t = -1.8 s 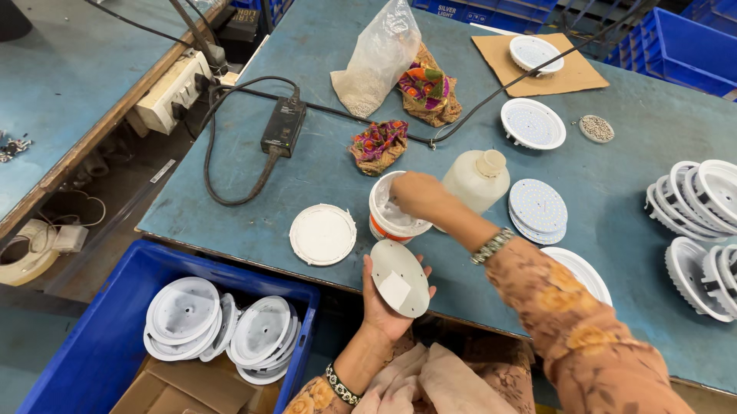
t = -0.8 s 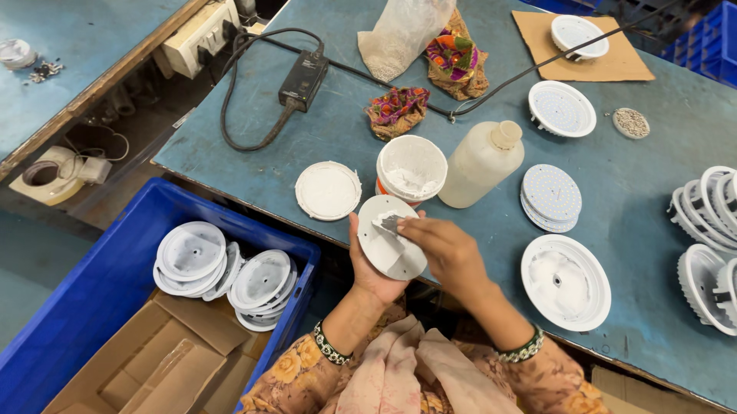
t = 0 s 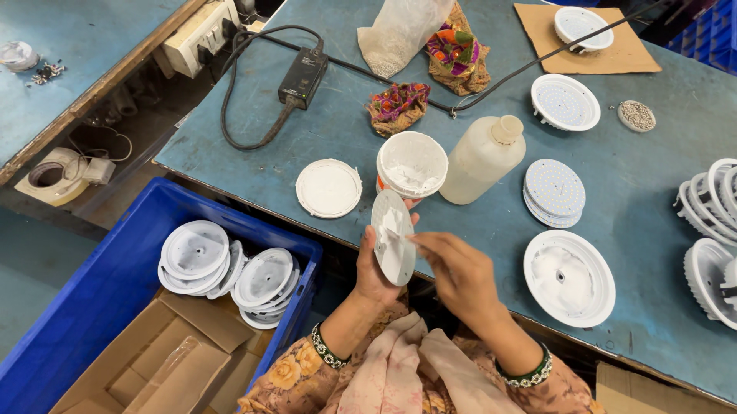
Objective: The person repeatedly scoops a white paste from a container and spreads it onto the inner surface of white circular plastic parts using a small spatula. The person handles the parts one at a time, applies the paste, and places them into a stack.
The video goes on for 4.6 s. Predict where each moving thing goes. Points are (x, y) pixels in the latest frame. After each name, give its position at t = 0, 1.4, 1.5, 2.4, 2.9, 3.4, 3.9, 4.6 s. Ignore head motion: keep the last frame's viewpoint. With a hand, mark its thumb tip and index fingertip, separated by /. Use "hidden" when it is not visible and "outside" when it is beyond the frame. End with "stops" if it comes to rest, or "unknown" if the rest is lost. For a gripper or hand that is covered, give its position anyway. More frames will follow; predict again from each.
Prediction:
small metal spatula: (400, 236) (480, 237) (479, 241) (466, 262) (477, 306) (500, 250) (503, 276) (495, 281)
flat round LED plate: (393, 237) (447, 261) (451, 265) (454, 259) (454, 256) (484, 279) (475, 262) (471, 263)
left hand: (364, 228)/(398, 199) (423, 260)/(445, 213) (430, 265)/(448, 214) (430, 234)/(455, 211) (433, 232)/(445, 203) (459, 252)/(484, 223) (442, 233)/(475, 210) (430, 222)/(480, 219)
right hand: (430, 247)/(418, 230) (485, 242)/(484, 230) (482, 248)/(483, 234) (493, 282)/(482, 268) (500, 317)/(497, 306) (527, 269)/(520, 253) (535, 291)/(526, 274) (525, 298)/(515, 284)

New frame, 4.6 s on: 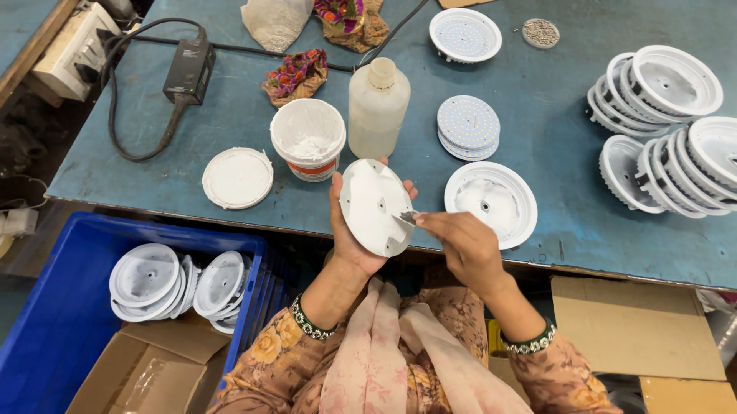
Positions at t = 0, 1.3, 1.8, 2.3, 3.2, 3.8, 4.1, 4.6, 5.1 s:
small metal spatula: (408, 219) (601, 244) (584, 216) (573, 218) (632, 259) (618, 269) (622, 273) (628, 280) (634, 286)
flat round LED plate: (377, 207) (491, 216) (516, 58) (469, 29) (465, 36) stops
white round plastic housing: (491, 205) (494, 218) (520, 58) (473, 30) (466, 38) stops
white round plastic housing: (716, 153) (716, 153) (716, 153) (716, 153) (676, 175) (620, 176) (549, 166) (525, 170) (436, 229)
white round plastic housing: (632, 174) (632, 174) (632, 174) (632, 174) (581, 198) (531, 205) (507, 202) stops
stack of white plastic housings: (693, 170) (693, 170) (693, 170) (693, 170) (644, 185) (601, 191) (599, 191) (595, 191) (592, 191)
left hand: (330, 177)/(384, 163) (481, 257)/(502, 248) (509, 93)/(520, 85) (505, 57)/(502, 42) (552, 216)/(562, 218) (513, 228)/(524, 205) (581, 208)/(593, 168) (524, 181)/(526, 158) (422, 269)/(440, 260)
right hand: (440, 228)/(424, 216) (615, 253)/(615, 246) (600, 223)/(597, 215) (592, 221)/(587, 214) (649, 266)/(650, 261) (611, 264)/(609, 259) (522, 209)/(518, 204) (539, 218)/(534, 212) (643, 295)/(643, 288)

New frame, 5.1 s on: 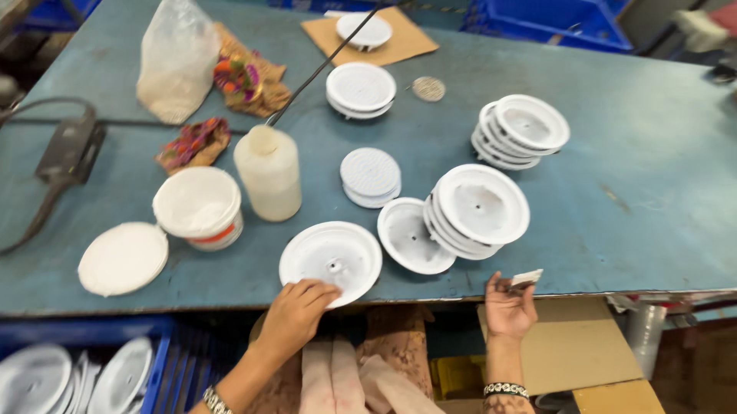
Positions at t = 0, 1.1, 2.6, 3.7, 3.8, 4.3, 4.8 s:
small metal spatula: (525, 281) (344, 240) (330, 239) (202, 199) (201, 198) (195, 183) (291, 185)
white round plastic housing: (332, 263) (325, 263) (304, 253) (294, 248) stops
left hand: (324, 306)/(340, 293) (290, 248)/(283, 234) (265, 242)/(262, 228) (215, 249)/(190, 232) (216, 249)/(191, 232) (219, 252)/(193, 234) (239, 252)/(235, 246)
right hand: (533, 287)/(532, 281) (353, 238)/(346, 230) (332, 242)/(316, 227) (200, 192)/(200, 192) (199, 192)/(199, 190) (198, 174)/(192, 174) (305, 185)/(299, 177)

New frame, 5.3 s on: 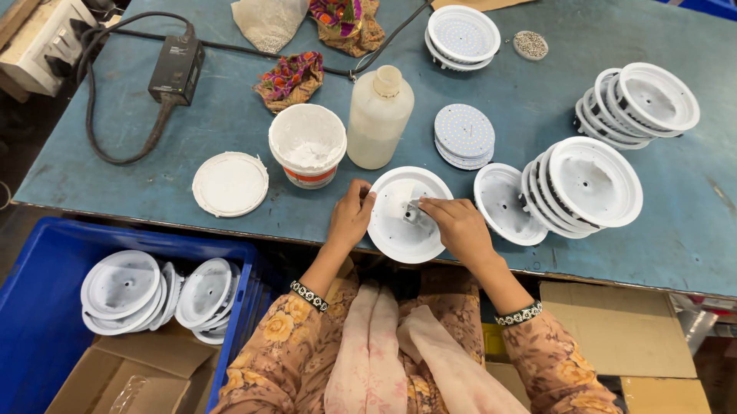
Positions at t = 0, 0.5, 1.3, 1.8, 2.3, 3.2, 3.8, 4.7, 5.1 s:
small metal spatula: (412, 210) (404, 193) (426, 222) (412, 204) (423, 230) (401, 208) (399, 240) (404, 248) (458, 219)
left hand: (376, 194)/(368, 188) (376, 196)/(366, 191) (375, 197)/(366, 194) (375, 197)/(366, 193) (374, 196)/(365, 193) (369, 193)/(370, 188) (366, 192)/(370, 187) (365, 192)/(368, 187) (395, 232)/(376, 226)
right hand: (436, 216)/(422, 202) (421, 199)/(404, 188) (434, 242)/(422, 224) (438, 211)/(422, 198) (446, 243)/(426, 229) (419, 211)/(403, 200) (422, 256)/(399, 247) (424, 260)/(405, 246) (461, 221)/(459, 211)

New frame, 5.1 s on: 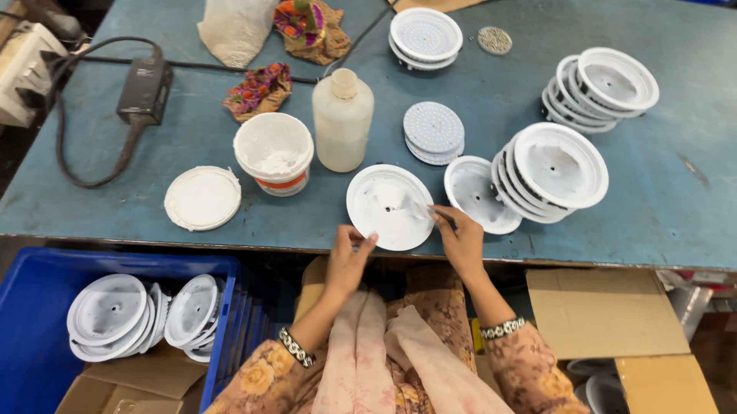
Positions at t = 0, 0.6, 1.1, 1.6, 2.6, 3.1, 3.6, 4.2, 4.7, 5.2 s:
small metal spatula: (432, 212) (399, 200) (402, 194) (461, 208) (505, 228) (436, 231) (407, 270) (425, 243) (410, 259) (415, 239)
flat round LED plate: (433, 128) (433, 128) (433, 128) (433, 128) (453, 106) (412, 218) (390, 216) (405, 231) (393, 218) (396, 219)
left hand: (371, 228)/(354, 224) (358, 194)/(353, 181) (355, 191)/(354, 181) (370, 195)/(358, 191) (472, 123)/(455, 66) (385, 208)/(406, 169) (371, 220)/(368, 168) (399, 268)/(390, 172) (385, 252)/(371, 170) (385, 232)/(377, 170)
right hand: (435, 213)/(432, 204) (415, 203)/(403, 198) (418, 197)/(405, 192) (470, 211)/(468, 202) (522, 232)/(514, 223) (452, 256)/(451, 237) (434, 290)/(429, 273) (448, 257)/(441, 241) (438, 280)/(428, 261) (439, 253)/(430, 237)

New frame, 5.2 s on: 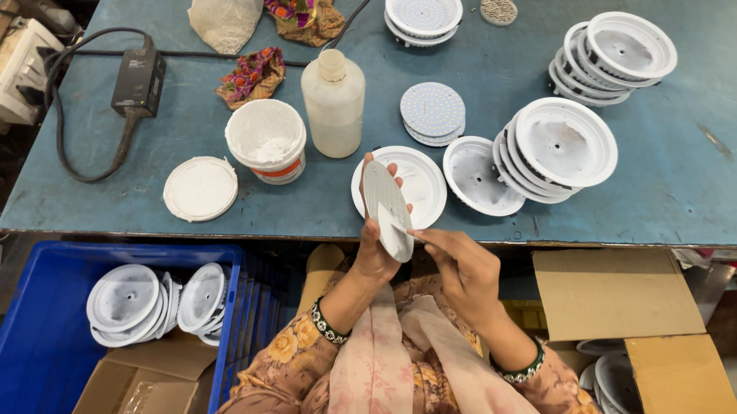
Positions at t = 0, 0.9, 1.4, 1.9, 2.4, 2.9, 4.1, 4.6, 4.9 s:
small metal spatula: (407, 231) (406, 201) (376, 161) (258, 119) (265, 137) (254, 120) (296, 106) (291, 145) (295, 117)
flat round LED plate: (388, 212) (388, 232) (293, 236) (261, 218) (265, 201) (268, 201) (267, 203) stops
left hand: (373, 227)/(368, 162) (373, 257)/(390, 175) (258, 243)/(292, 195) (219, 217)/(258, 191) (224, 199)/(266, 175) (224, 199)/(268, 174) (212, 205)/(264, 171) (208, 211)/(260, 177) (208, 208)/(264, 172)
right hand: (433, 245)/(421, 229) (417, 213)/(413, 196) (393, 169)/(383, 154) (267, 113)/(250, 112) (285, 139)/(281, 132) (259, 115)/(252, 111) (299, 96)/(293, 96) (296, 127)/(291, 128) (296, 112)/(291, 107)

